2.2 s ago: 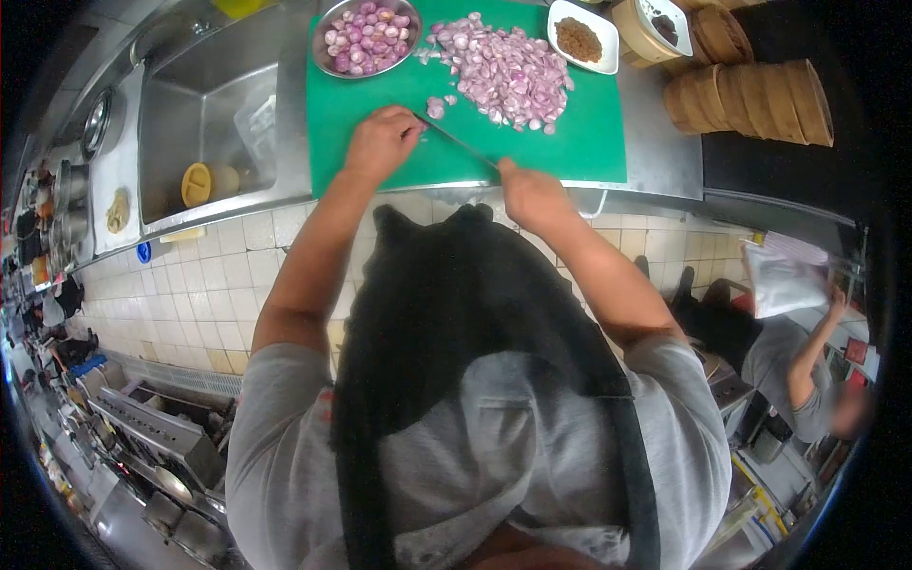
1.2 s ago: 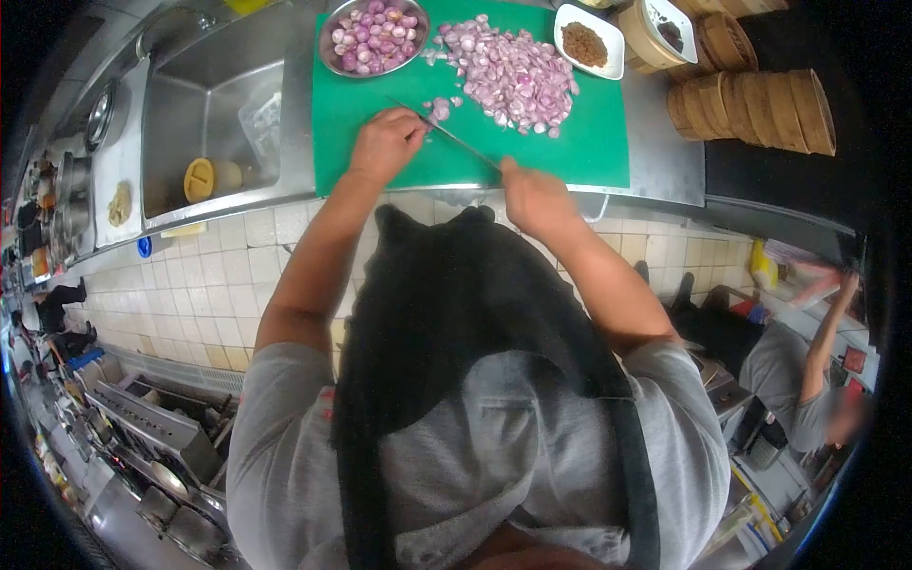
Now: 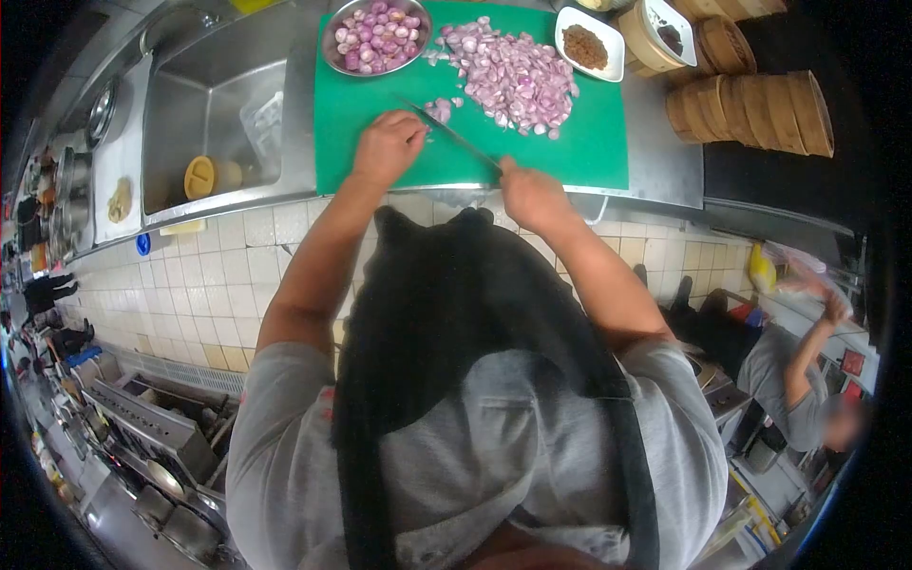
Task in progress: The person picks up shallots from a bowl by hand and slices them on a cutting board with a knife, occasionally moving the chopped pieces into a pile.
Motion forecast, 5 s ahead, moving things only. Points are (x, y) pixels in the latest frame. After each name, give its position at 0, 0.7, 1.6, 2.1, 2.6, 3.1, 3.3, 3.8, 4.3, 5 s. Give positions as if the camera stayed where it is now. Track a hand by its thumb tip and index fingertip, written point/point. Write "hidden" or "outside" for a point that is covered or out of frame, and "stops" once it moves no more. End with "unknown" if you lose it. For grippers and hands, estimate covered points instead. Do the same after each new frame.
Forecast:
kitchen knife: (455, 137) (448, 138) (453, 140) (451, 139) (462, 129) (500, 116) (498, 115) (498, 115) (470, 142) (463, 140)
peeled shallot: hidden hidden hidden hidden hidden hidden (368, 57) (421, 69) (429, 122) (429, 120)
left hand: (421, 131)/(420, 130) (419, 131)/(420, 129) (420, 132)/(421, 129) (419, 131)/(421, 128) (420, 132)/(422, 129) (357, 81)/(353, 72) (370, 56)/(363, 46) (422, 81)/(419, 69) (426, 128)/(423, 123) (423, 126)/(421, 123)
right hand: (506, 179)/(510, 173) (507, 180)/(505, 173) (513, 186)/(509, 179) (511, 185)/(509, 179) (510, 176)/(514, 169) (541, 164)/(545, 156) (539, 166)/(542, 160) (537, 169)/(541, 162) (520, 183)/(521, 177) (522, 180)/(518, 175)

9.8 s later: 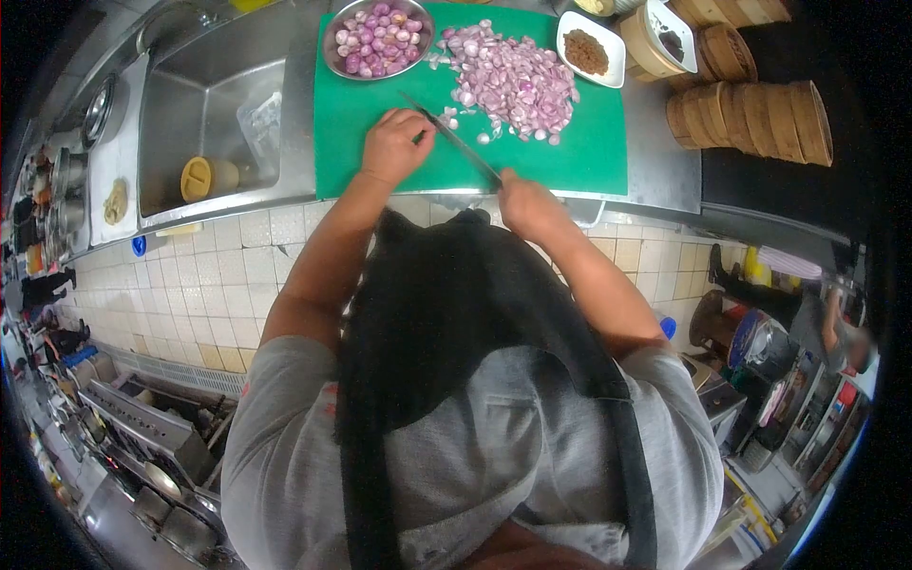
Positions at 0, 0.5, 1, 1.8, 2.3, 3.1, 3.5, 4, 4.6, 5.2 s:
kitchen knife: (457, 142) (462, 159) (488, 121) (491, 130) (470, 144) (472, 149) (477, 150) (467, 147) stops
peeled shallot: hidden hidden hidden (422, 127) (435, 132) stops
left hand: (429, 128)/(426, 129) (385, 113)/(380, 111) (405, 90)/(404, 68) (421, 134)/(418, 125) (434, 136)/(436, 129) (439, 142)/(435, 138) stops
right hand: (510, 192)/(507, 184) (518, 203)/(520, 191) (531, 176)/(536, 172) (530, 180)/(535, 174) (521, 190)/(523, 181) (528, 190)/(526, 186) (531, 193)/(526, 183) (522, 190)/(520, 181) (521, 193)/(519, 187) (515, 192)/(517, 186)

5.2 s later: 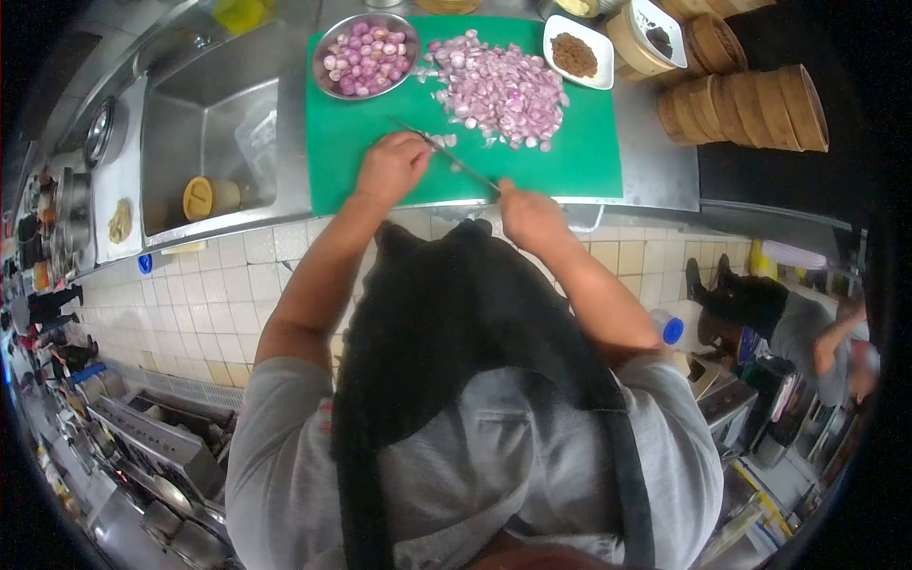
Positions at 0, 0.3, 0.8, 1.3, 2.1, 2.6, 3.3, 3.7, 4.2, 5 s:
kitchen knife: (452, 158) (461, 156) (457, 158) (472, 146) (480, 143) (472, 160) (463, 162) (456, 158) (469, 155) (487, 107)
peeled shallot: (430, 147) (431, 143) (434, 145) (443, 142) (451, 130) (434, 144) (433, 144) (432, 143) (431, 144) hidden
left hand: (426, 152)/(424, 151) (427, 149)/(424, 148) (428, 149)/(425, 148) (436, 149)/(438, 141) (447, 145)/(446, 144) (428, 150)/(430, 147) (425, 152)/(429, 149) (425, 151)/(427, 149) (424, 150)/(426, 149) (344, 70)/(339, 56)
right hand: (506, 200)/(509, 194) (510, 198)/(514, 192) (511, 202)/(512, 196) (521, 194)/(520, 184) (521, 189)/(525, 180) (524, 203)/(523, 192) (518, 199)/(513, 191) (515, 197)/(511, 191) (515, 199)/(512, 189) (530, 163)/(535, 153)

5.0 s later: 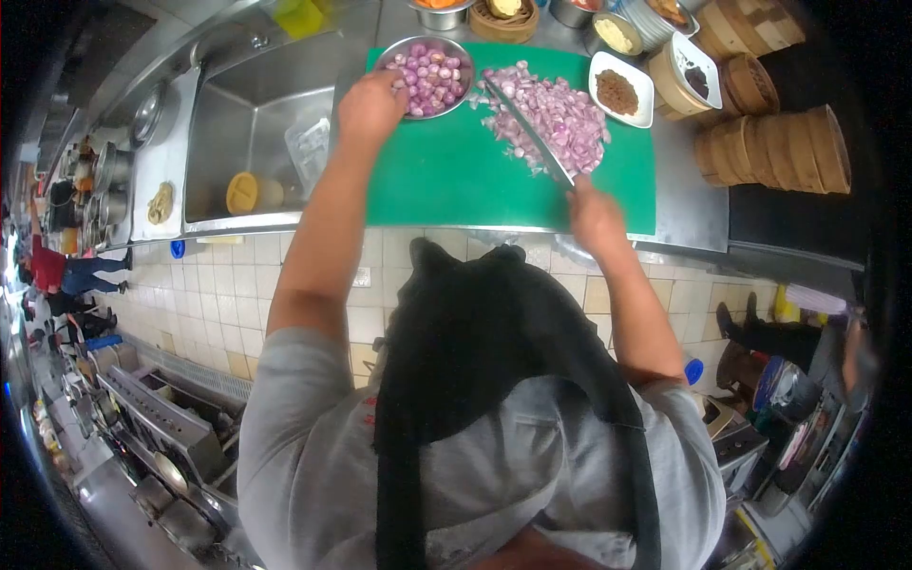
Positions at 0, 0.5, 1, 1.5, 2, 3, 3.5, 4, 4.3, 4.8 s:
kitchen knife: (534, 138) (532, 164) (509, 188) (501, 189) (495, 188) (503, 177) (506, 187) (495, 183) stops
peeled shallot: (399, 85) (424, 92) (466, 173) stops
left hand: (402, 89)/(398, 75) (427, 100)/(422, 89) (462, 177)/(462, 173) stops
right hand: (571, 196)/(577, 187) (565, 220)/(570, 212) (553, 228)/(555, 221) (556, 226)/(549, 216) (550, 224)/(545, 216) (544, 216)/(549, 208) (555, 224)/(557, 217) (550, 223)/(545, 216) (549, 222)/(545, 215) (542, 224)/(537, 216)

